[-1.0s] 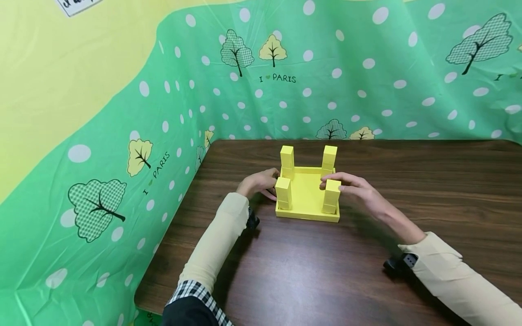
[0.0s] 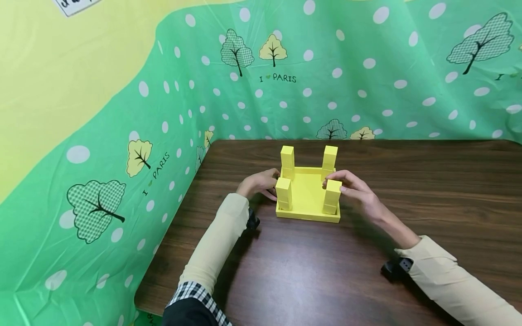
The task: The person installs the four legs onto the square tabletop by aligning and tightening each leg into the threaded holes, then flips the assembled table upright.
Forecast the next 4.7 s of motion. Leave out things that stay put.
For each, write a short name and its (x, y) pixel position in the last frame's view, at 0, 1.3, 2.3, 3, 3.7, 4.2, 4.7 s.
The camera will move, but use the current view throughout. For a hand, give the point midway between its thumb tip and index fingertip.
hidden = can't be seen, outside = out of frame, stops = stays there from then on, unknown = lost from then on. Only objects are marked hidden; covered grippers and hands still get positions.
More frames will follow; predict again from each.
yellow square toy table: (308, 194) (308, 192) (313, 177) (320, 160) stops
yellow table leg: (332, 197) (332, 196) (339, 200) (349, 165) (348, 194) (345, 195) (343, 195)
left hand: (290, 182) (292, 179) (293, 162) (297, 153) (301, 154) (301, 156) (300, 160)
right hand: (343, 182) (342, 183) (352, 169) (364, 157) (369, 160) (367, 164) (367, 166)

